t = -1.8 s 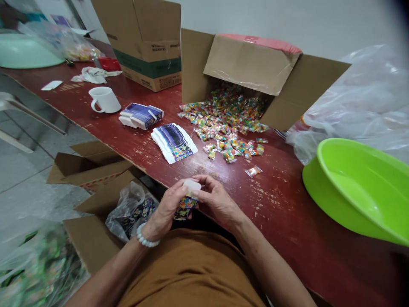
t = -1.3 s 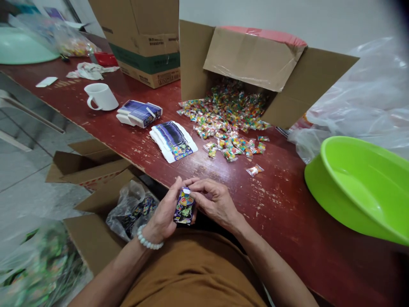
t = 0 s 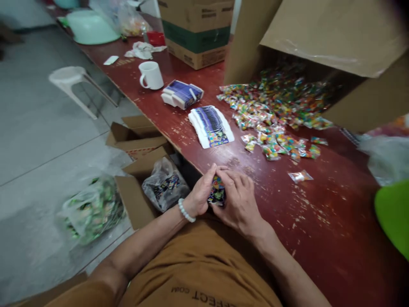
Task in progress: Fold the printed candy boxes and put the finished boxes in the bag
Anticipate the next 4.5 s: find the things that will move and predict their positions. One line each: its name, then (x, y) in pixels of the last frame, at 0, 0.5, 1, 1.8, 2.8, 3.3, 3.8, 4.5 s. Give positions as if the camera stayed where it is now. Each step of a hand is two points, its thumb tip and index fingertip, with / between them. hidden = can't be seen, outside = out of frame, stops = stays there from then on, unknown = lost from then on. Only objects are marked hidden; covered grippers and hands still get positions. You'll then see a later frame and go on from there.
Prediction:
purple printed candy box: (217, 139) (217, 139) (215, 134) (231, 192) (240, 181) (234, 193) (227, 188) (228, 187)
left hand: (217, 163)/(226, 169) (173, 166)/(168, 155) (215, 138)/(209, 130) (234, 198)/(242, 207) (239, 180)/(229, 159) (241, 180)/(236, 175) (231, 163)/(240, 172) (235, 164)/(238, 168)
right hand: (213, 199)/(214, 170) (224, 185)/(226, 170) (224, 183)/(223, 174) (237, 175)/(234, 163) (246, 172)/(251, 165) (245, 176)/(244, 171) (240, 174)/(240, 178) (237, 181)/(232, 176)

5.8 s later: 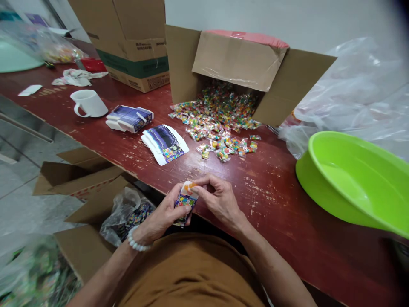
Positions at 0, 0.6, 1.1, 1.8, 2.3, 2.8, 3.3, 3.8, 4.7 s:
purple printed candy box: (173, 153) (173, 153) (173, 153) (173, 153) (173, 153) (173, 152) (172, 151) (193, 176) (195, 211)
left hand: (195, 205)/(195, 193) (185, 184)/(196, 189) (182, 180)/(198, 181) (179, 185)/(187, 178) (140, 171)/(138, 162) (171, 154)/(165, 149) (171, 153)/(165, 148) (192, 174)/(185, 177) (193, 220)/(214, 215)
right hand: (195, 187)/(194, 188) (200, 185)/(197, 175) (191, 194)/(186, 198) (181, 212)/(181, 194) (205, 188)/(205, 182) (205, 188)/(202, 186) (205, 187)/(201, 187) (204, 172)/(207, 164) (201, 186)/(197, 181)

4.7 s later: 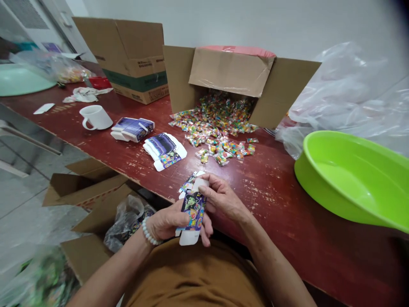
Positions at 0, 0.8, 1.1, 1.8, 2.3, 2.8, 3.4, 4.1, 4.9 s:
purple printed candy box: (193, 211) (199, 192) (197, 192) (196, 192) (199, 196) (200, 199) (195, 207) (193, 203) (196, 204)
left hand: (191, 220)/(212, 215) (201, 193)/(195, 184) (196, 192)/(189, 176) (197, 193)/(186, 176) (198, 196)/(191, 175) (198, 199)/(197, 182) (195, 193)/(198, 192) (196, 188)/(194, 184) (194, 184)/(206, 189)
right hand: (199, 188)/(195, 184) (202, 185)/(201, 184) (203, 185)/(204, 177) (203, 189)/(210, 185) (204, 189)/(209, 179) (205, 189)/(205, 183) (203, 190)/(203, 194) (203, 189)/(202, 191) (201, 190)/(200, 194)

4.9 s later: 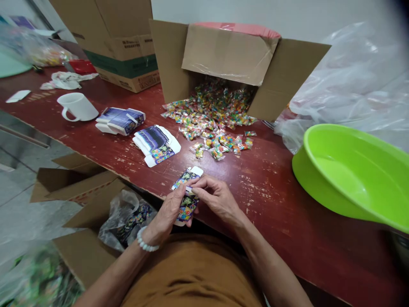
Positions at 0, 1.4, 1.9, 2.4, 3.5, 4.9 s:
purple printed candy box: (187, 206) (180, 207) (177, 210) (179, 216) hidden hidden
purple printed candy box: (187, 177) (187, 177) (187, 177) (187, 177) (187, 183) (177, 205)
left hand: (185, 183)/(200, 187) (185, 214)/(191, 199) (178, 189)/(191, 197) (179, 184)/(195, 193) (114, 194)/(113, 192) (193, 205)/(193, 208)
right hand: (193, 190)/(192, 195) (192, 195)/(189, 203) (189, 189)/(191, 178) (184, 197)/(182, 197) (195, 182)/(198, 169) (185, 195)/(183, 190)

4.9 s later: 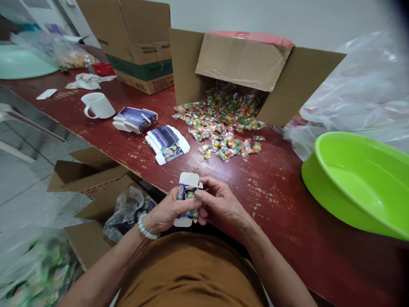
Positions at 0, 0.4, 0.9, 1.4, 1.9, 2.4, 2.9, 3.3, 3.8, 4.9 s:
purple printed candy box: (188, 200) (199, 189) (201, 200) (199, 204) (199, 201) (193, 203) (169, 223) (173, 201) (188, 197) (183, 208)
green candy in clear wrapper: hidden hidden hidden hidden hidden hidden (230, 153) (207, 174) hidden hidden
left hand: (203, 202)/(202, 205) (200, 190)/(185, 171) (200, 189)/(196, 185) (200, 183)/(205, 193) (196, 180)/(210, 198) (195, 182)/(202, 181) (169, 225)/(172, 217) (179, 202)/(181, 198) (197, 206)/(198, 192) (185, 180)/(200, 183)
right hand: (196, 192)/(193, 187) (206, 178)/(211, 166) (206, 182)/(208, 184) (210, 186)/(207, 189) (202, 183)/(202, 186) (200, 189)/(196, 189) (226, 155)/(228, 154) (212, 171)/(207, 170) (195, 188)/(196, 188) (192, 195)/(188, 196)

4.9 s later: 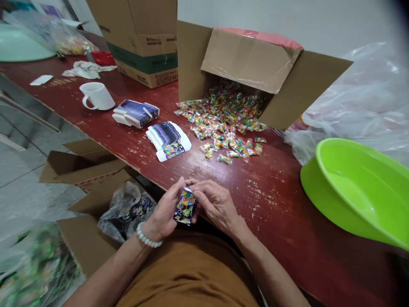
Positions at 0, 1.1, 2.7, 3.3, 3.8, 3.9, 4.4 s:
purple printed candy box: (174, 149) (174, 149) (192, 203) (201, 191) (198, 204) (196, 206) (193, 201)
left hand: (187, 179)/(202, 182) (122, 173)/(122, 168) (205, 208)/(206, 208) (203, 193)/(194, 172) (201, 193)/(200, 188) (200, 191)/(194, 181) (195, 176)/(206, 182)
right hand: (194, 194)/(190, 195) (203, 191)/(204, 183) (198, 197)/(197, 178) (210, 182)/(212, 176) (205, 186)/(206, 183) (205, 186)/(206, 187) (200, 185)/(200, 186)

